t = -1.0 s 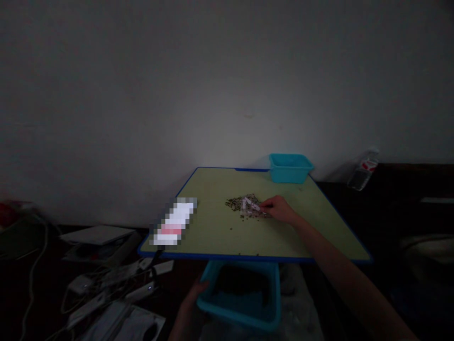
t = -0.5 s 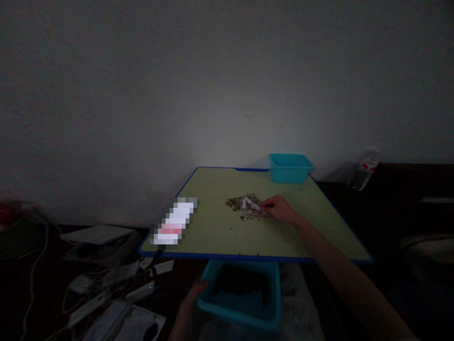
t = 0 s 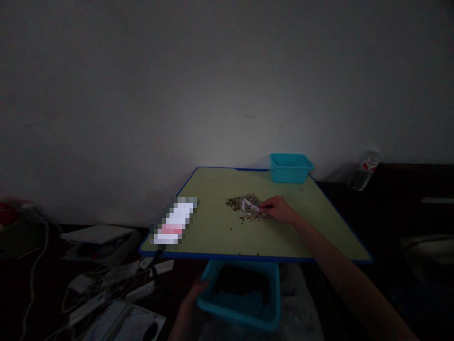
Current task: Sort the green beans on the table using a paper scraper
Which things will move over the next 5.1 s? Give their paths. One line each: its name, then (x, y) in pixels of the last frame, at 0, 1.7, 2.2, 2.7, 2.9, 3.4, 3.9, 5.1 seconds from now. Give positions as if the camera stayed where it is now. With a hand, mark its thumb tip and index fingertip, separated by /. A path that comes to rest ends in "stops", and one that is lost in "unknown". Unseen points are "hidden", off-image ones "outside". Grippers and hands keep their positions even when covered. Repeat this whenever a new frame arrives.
small paper scraper: (250, 207) (256, 206) (256, 209) (250, 207) (248, 209) (270, 207) (267, 211) (270, 217)
left hand: (207, 281)/(209, 285) (208, 279)/(214, 279) (207, 279)/(211, 283) (207, 279)/(213, 275) (206, 278)/(213, 278) (206, 280)/(213, 273) (212, 280)/(219, 267) (212, 278)/(216, 263)
right hand: (261, 211)/(257, 211) (268, 210)/(263, 212) (269, 212)/(266, 216) (261, 211)/(256, 211) (261, 213)/(256, 213) (283, 213)/(277, 214) (281, 217)/(275, 219) (281, 223)/(275, 224)

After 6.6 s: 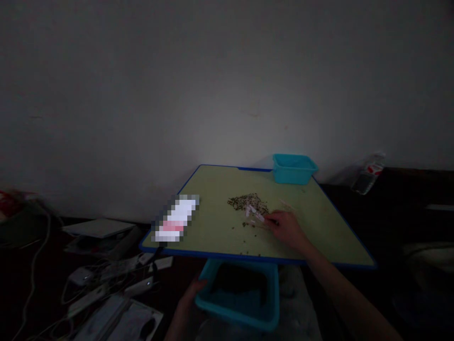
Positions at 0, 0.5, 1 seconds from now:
small paper scraper: (255, 214) (250, 219) (247, 233)
right hand: (267, 220)/(261, 222) (264, 223)/(256, 224) (260, 237)/(253, 240)

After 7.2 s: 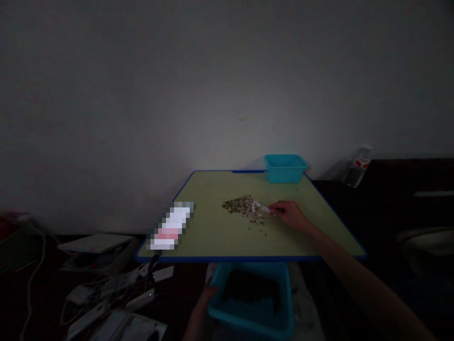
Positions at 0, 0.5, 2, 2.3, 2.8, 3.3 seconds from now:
small paper scraper: (260, 208) (257, 213) (276, 223) (277, 222) (276, 222) (281, 217)
left hand: (221, 285)/(220, 280) (223, 285)/(222, 276) (219, 285)/(224, 275) (220, 284)/(224, 279) (218, 285)/(224, 274) (218, 278)/(224, 271)
right hand: (273, 211)/(267, 213) (269, 214)/(263, 216) (292, 229)/(284, 230) (292, 227)/(284, 228) (291, 229)/(283, 229) (295, 224)/(287, 225)

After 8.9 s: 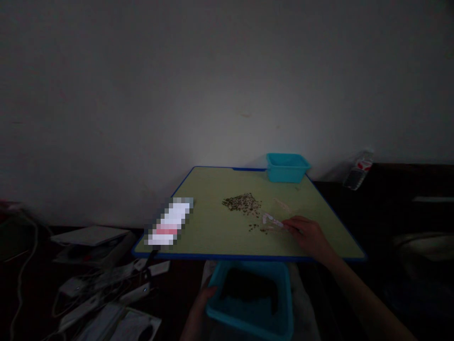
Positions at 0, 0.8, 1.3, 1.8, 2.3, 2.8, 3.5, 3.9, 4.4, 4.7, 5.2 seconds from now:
small paper scraper: (272, 223) (278, 225) (270, 233) (274, 232) (272, 225) (261, 242) (265, 213) (262, 217) (262, 217) (258, 220) (258, 219)
left hand: (212, 277)/(218, 268) (215, 283)/(221, 277) unknown
right hand: (288, 225)/(280, 226) (293, 229)/(285, 229) (286, 237)/(279, 239) (288, 239)/(279, 242) (286, 229)/(279, 231) (277, 246)/(270, 251) (279, 219)/(271, 220) (277, 222)/(270, 223) (275, 222)/(269, 223) (271, 222)/(265, 223) (271, 224)/(264, 224)

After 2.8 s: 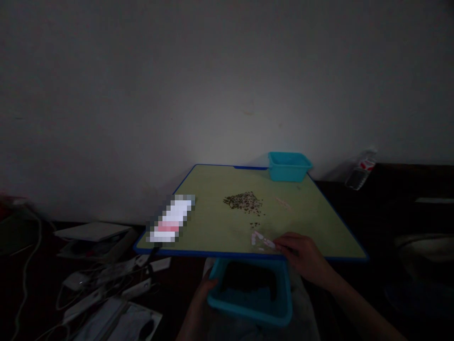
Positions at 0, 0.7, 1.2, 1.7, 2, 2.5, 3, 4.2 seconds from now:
small paper scraper: (262, 241) (267, 212) (263, 215) (263, 215) (259, 218) (259, 217) (259, 219) (257, 225)
right hand: (279, 244)/(271, 249) (280, 218)/(272, 219) (278, 220)/(271, 222) (276, 221)/(270, 222) (272, 221)/(266, 222) (272, 223)/(265, 223) (272, 224)/(266, 226) (271, 228)/(264, 231)

